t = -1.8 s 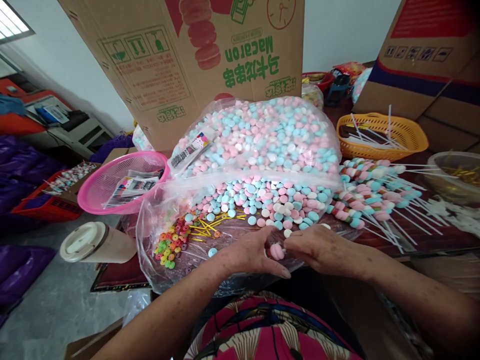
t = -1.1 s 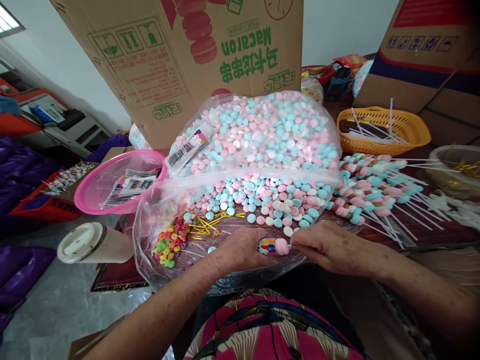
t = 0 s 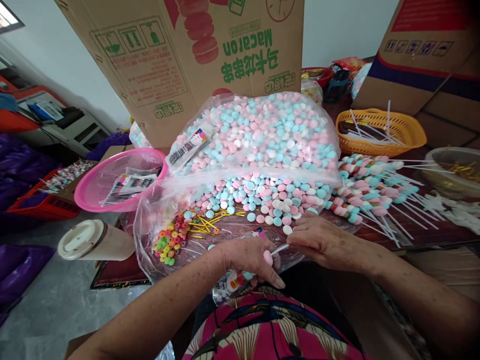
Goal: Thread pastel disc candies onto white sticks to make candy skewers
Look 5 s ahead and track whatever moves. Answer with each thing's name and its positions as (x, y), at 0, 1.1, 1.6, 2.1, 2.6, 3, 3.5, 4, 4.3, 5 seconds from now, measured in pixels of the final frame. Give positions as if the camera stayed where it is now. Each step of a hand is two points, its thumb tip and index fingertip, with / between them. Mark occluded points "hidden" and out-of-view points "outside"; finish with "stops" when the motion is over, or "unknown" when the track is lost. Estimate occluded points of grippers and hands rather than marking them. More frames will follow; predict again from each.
pastel candy skewer: (259, 265) (264, 247) (262, 248) (263, 240) (264, 239) (266, 247) (264, 245) (267, 252) (268, 247) (263, 251)
clear printed candy wrapper: (236, 281) (258, 248) (258, 248) (255, 238) (255, 239) (257, 247) (256, 246) (260, 254) (262, 247) (259, 252)
left hand: (286, 292)/(276, 271) (269, 276)/(275, 258) (272, 260)/(271, 255) (266, 243)/(260, 233) (267, 248)/(264, 236) (266, 260)/(266, 242) (270, 257)/(263, 241) (272, 290)/(262, 272) (279, 272)/(270, 262) (276, 268)/(264, 257)
right hand: (291, 243)/(302, 254) (310, 240)/(314, 251) (298, 246)/(306, 258) (306, 247)/(315, 261) (310, 245)/(314, 257) (311, 248)/(316, 262) (307, 246)/(315, 259) (312, 235)/(315, 248) (307, 239)/(315, 252) (301, 253)/(310, 267)

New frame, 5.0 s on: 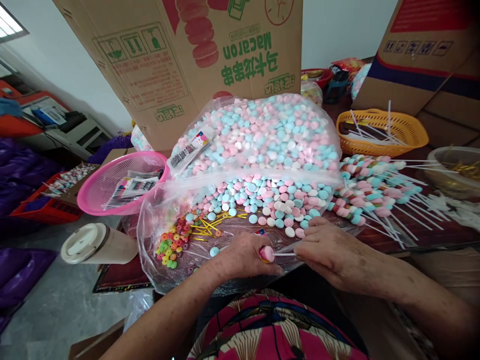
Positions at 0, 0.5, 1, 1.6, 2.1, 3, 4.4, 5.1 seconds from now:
pastel candy skewer: (266, 254) (267, 247) (261, 255) (256, 245) (234, 264) (185, 272) (206, 270) (210, 273)
clear printed candy wrapper: (262, 255) (265, 247) (263, 253) (254, 246) (231, 269) (184, 282) (206, 276) (210, 278)
gold twist tie: hidden hidden hidden hidden hidden hidden (240, 228) (214, 250)
left hand: (280, 271)/(267, 260) (279, 254)/(269, 248) (269, 246)/(270, 258) (254, 241)/(255, 251) (250, 251)/(248, 261) (190, 265)/(194, 268) (210, 250)/(209, 251) (215, 252)/(216, 253)
right hand: (305, 255)/(314, 270) (287, 250)/(293, 263) (287, 241)/(297, 253) (258, 246)/(262, 256) (257, 237)/(250, 232) (210, 227)/(213, 233) (244, 230)/(242, 233) (225, 248)/(226, 257)

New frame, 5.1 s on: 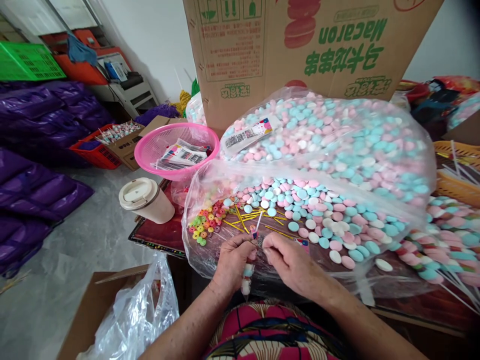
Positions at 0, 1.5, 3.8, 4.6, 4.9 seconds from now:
pastel candy skewer: (249, 264) (264, 261) hidden hidden hidden
clear printed candy wrapper: (248, 269) (262, 266) hidden hidden hidden
gold twist tie: (259, 243) (272, 234) hidden hidden hidden
clear printed candy wrapper: (300, 243) hidden (292, 240) (341, 244) (337, 248)
left hand: (257, 245)/(256, 246) (274, 238)/(262, 231) (292, 241)/(285, 241) (352, 248)/(342, 251) (353, 246)/(338, 249)
right hand: (272, 245)/(271, 255) (279, 240)/(276, 252) (427, 305)/(409, 298) (361, 245)/(357, 246) (351, 250)/(351, 251)

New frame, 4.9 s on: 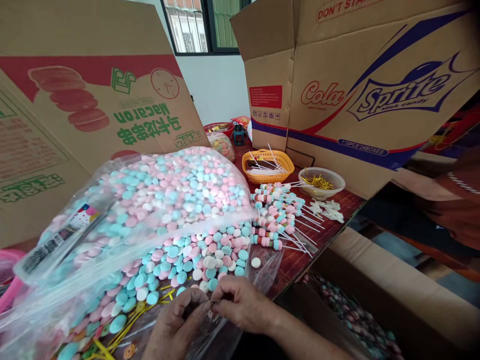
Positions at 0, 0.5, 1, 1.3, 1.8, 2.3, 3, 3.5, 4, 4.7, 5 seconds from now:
clear printed candy wrapper: (211, 308) (199, 316) (184, 325) (195, 321) (177, 331) (153, 359) (158, 355) (146, 354) (162, 359) (171, 353) outside
pastel candy skewer: hidden hidden hidden (245, 247) (197, 278) (205, 297) (206, 294) (208, 311) (196, 308) (178, 303) (153, 353)
right hand: (213, 306)/(214, 306) (238, 238)/(243, 254) (276, 209)/(281, 218) (223, 286)/(223, 277) (206, 306)/(212, 305) (240, 281)/(225, 287) (246, 281)/(235, 278) (251, 290)/(229, 295) unknown

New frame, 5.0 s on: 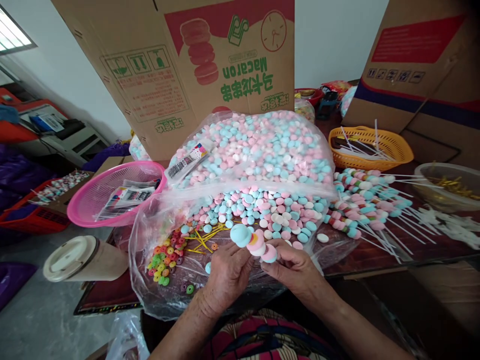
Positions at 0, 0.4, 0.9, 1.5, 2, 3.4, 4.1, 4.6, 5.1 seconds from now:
clear printed candy wrapper: (257, 261) (257, 255) (249, 245) (251, 248) (248, 248) (261, 266) (256, 273) (260, 267) (263, 261)
pastel candy skewer: (253, 243) (255, 233) (269, 227) (285, 232) (282, 238) (276, 264) (273, 259) (256, 235) (281, 218)
left hand: (254, 256)/(260, 254) (251, 254)/(260, 249) (242, 246)/(251, 249) (244, 249)/(252, 258) (240, 246)/(243, 261) (281, 285)/(274, 276) (270, 293)/(275, 252) (273, 279)/(263, 233) (258, 264)/(251, 271)
right hand: (263, 263)/(263, 268) (263, 253)/(263, 269) (298, 241)/(289, 242) (328, 245)/(310, 238) (326, 246)/(311, 245) (301, 258)/(313, 269) (303, 251)/(307, 263) (255, 269)/(262, 275) (275, 248)/(280, 259)

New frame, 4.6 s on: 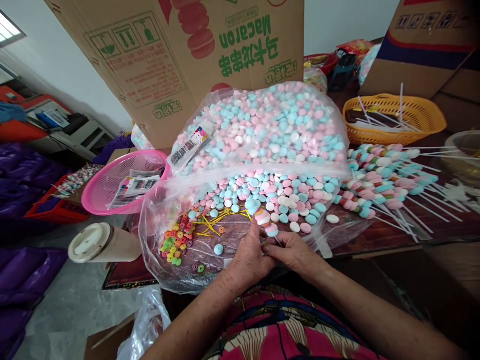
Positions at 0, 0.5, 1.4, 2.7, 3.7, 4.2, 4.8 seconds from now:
clear printed candy wrapper: (266, 247) (269, 242) (269, 240) (265, 243) hidden (276, 249) (280, 245)
pastel candy skewer: (262, 217) (288, 200) (281, 196) (298, 243) (280, 250) (277, 249) (278, 246)
left hand: (279, 258)/(269, 215) (264, 245)/(257, 252) (257, 240)/(258, 255) (249, 245)/(259, 243) unknown
right hand: (261, 249)/(268, 255) (281, 229)/(286, 239) (282, 235)/(280, 231) (343, 235)/(323, 236) (313, 243)/(311, 252) (306, 247)/(300, 254) (298, 233)/(296, 243)

